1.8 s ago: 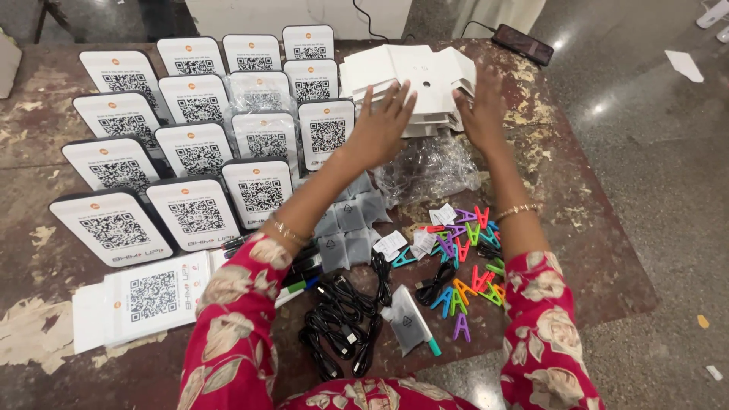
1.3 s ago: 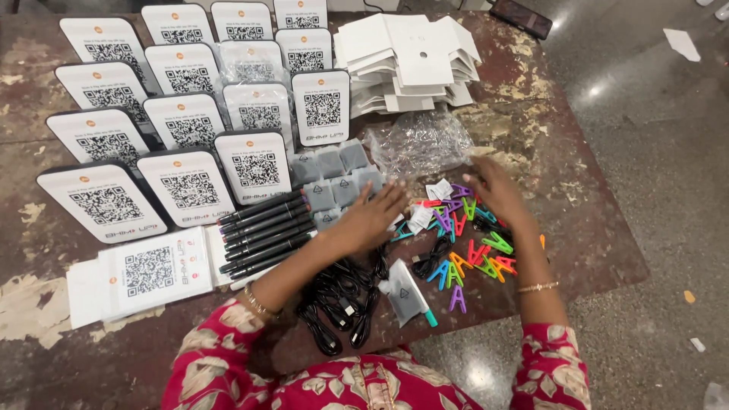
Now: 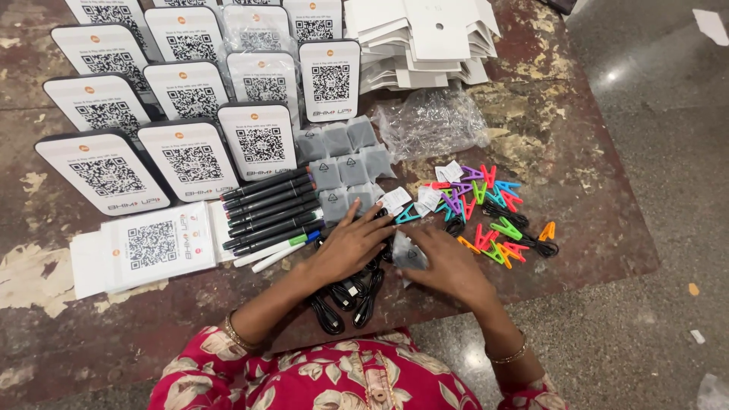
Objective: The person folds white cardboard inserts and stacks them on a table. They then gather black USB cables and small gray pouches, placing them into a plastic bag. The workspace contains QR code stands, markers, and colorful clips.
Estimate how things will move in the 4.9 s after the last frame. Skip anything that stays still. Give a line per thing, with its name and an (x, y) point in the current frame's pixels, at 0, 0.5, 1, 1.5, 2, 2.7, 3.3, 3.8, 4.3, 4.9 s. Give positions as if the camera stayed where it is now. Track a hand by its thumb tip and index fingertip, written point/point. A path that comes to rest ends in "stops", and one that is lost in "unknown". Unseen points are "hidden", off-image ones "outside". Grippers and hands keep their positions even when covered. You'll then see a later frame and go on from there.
small gray pouch: (408, 253) (417, 222) (425, 151) (381, 144) (373, 167) (411, 119) (380, 123) stops
left hand: (381, 249)/(393, 227) (379, 241)/(388, 216) (361, 221)/(371, 196) (388, 180)/(373, 143) (377, 185)/(358, 145) (364, 171)/(354, 139) (362, 177)/(353, 145) (363, 180)/(358, 151) (368, 239)/(376, 221) (372, 230)/(378, 203)
right hand: (403, 274)/(404, 226) (418, 244)/(422, 200) (423, 163)/(429, 140) (375, 159)/(379, 131) (384, 167)/(374, 157) (423, 113)/(422, 107) (380, 117)/(383, 104) (384, 125)/(389, 112) (383, 225)/(387, 208) (401, 238)/(393, 211)

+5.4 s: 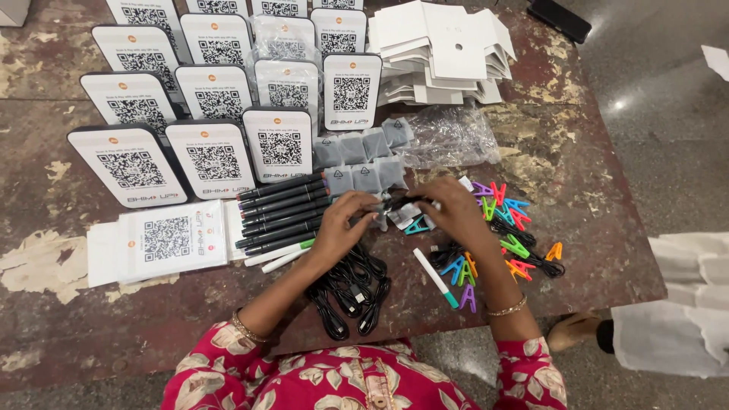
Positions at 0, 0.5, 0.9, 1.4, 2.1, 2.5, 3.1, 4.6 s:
coiled black USB cable: (401, 202) (410, 154) (411, 149) (418, 151) stops
coiled black USB cable: hidden (368, 262) (367, 261) (380, 242) (379, 233) (401, 218) (438, 136) (429, 139)
left hand: (375, 217)/(378, 202) (371, 216)/(377, 195) (360, 275)/(375, 249) (371, 245)/(375, 233) (371, 241)/(370, 213) (380, 232)/(383, 211) (417, 162)/(425, 129) (371, 218)/(383, 204)
right hand: (417, 206)/(413, 193) (422, 156)/(417, 147) (425, 163)/(419, 145) (386, 261)/(378, 231) (389, 248)/(382, 226) (435, 215)/(427, 201) (453, 131)/(450, 122) (409, 200)/(401, 192)

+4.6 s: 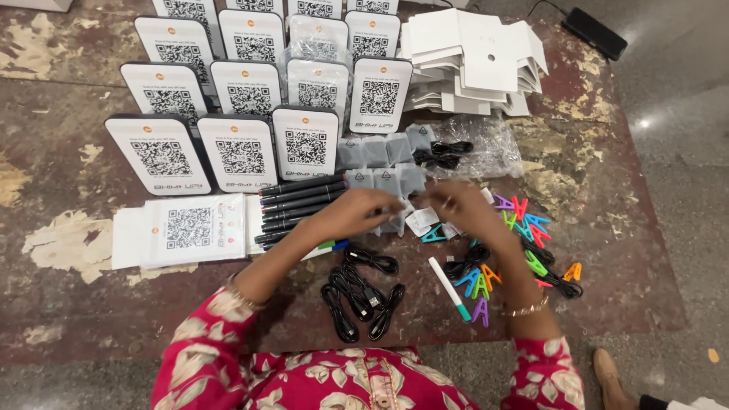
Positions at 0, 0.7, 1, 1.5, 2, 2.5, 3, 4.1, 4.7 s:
coiled black USB cable: (371, 259) (410, 225) (451, 147) (460, 127) (456, 132) stops
coiled black USB cable: (386, 312) (386, 312) (386, 312) (386, 312) (386, 312) (385, 310) (426, 254) (484, 137) (495, 136)
coiled black USB cable: (358, 293) (358, 293) (358, 293) (358, 293) (358, 293) (363, 296) (397, 251) (418, 216) (415, 198)
left hand: (390, 220)/(403, 208) (387, 234)/(400, 215) (428, 159)/(439, 135) (429, 138)/(449, 117) (421, 154)/(443, 146) (345, 307)/(375, 277) (384, 258)/(387, 239) (413, 220)/(418, 207) (411, 208)/(413, 189)
right hand: (430, 205)/(422, 197) (428, 236)/(423, 214) (475, 157)/(474, 138) (475, 133)/(468, 119) (480, 145)/(470, 124) (404, 305)/(390, 288) (450, 246)/(441, 233) (499, 143)/(493, 128) (431, 208)/(423, 188)

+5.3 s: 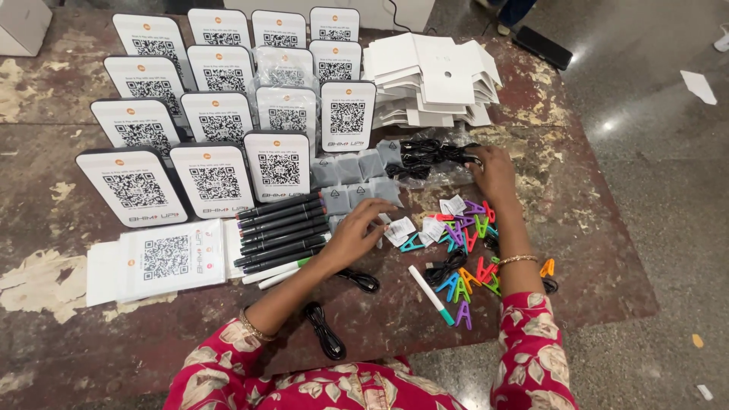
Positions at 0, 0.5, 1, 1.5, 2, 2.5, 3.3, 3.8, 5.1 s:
coiled black USB cable: (359, 279) (359, 279) (367, 281) (385, 254) (454, 169) (440, 175) (440, 174) (448, 174) hidden
coiled black USB cable: (325, 331) (325, 331) (325, 331) (325, 331) (325, 331) (329, 342) (372, 298) (387, 237) (458, 173)
left hand: (384, 228)/(394, 208) (383, 227)/(392, 208) (357, 278)/(376, 268) (381, 268)/(386, 243) (384, 241)/(389, 218) (333, 342)/(359, 317) (358, 291)/(358, 282) (383, 244)/(380, 232) (422, 191)/(430, 184)
right hand: (468, 166)/(468, 150) (472, 167)/(465, 155) (431, 199)/(427, 186) (395, 269)/(391, 233) (472, 171)/(473, 162) (454, 179)/(451, 167) (440, 195)/(440, 171) (399, 248)/(391, 230) (486, 172)/(478, 160)

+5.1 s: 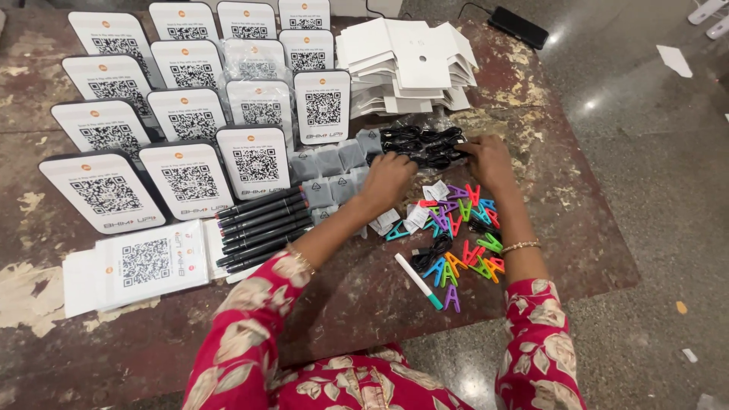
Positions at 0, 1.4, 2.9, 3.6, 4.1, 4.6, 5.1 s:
small white paper slip: (417, 218) (417, 218) (417, 218) (412, 221) (406, 242) stops
left hand: (404, 180)/(412, 173) (409, 170)/(410, 162) (388, 201)/(380, 162) (374, 254)/(383, 235) (373, 261)/(382, 249) stops
right hand: (468, 158)/(459, 146) (465, 156)/(456, 148) (413, 177)/(406, 165) (415, 225)/(417, 206) (410, 225)/(407, 211) (391, 232)/(387, 212) (395, 213)/(399, 208)

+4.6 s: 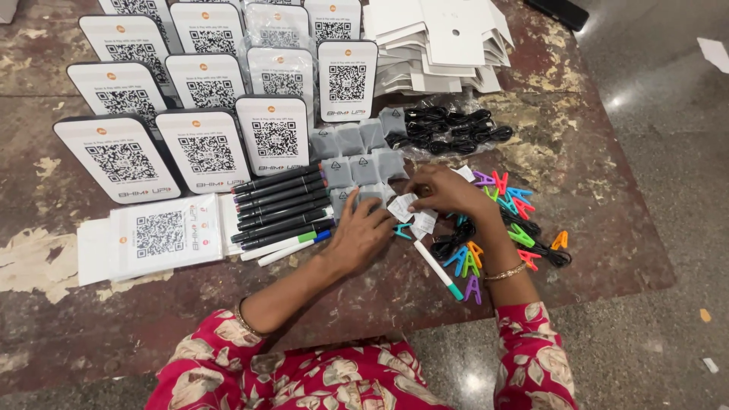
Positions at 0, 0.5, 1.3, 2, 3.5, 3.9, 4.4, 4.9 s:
small white paper slip: (423, 223) (423, 223) (423, 223) (423, 223) (398, 181) (393, 191) stops
right hand: (409, 211)/(407, 189) (414, 192)/(419, 187) (406, 211)/(399, 192) (417, 203)/(412, 190) (412, 175)/(405, 163) (399, 189)/(394, 174) (406, 188)/(398, 176) (399, 208)/(403, 184)

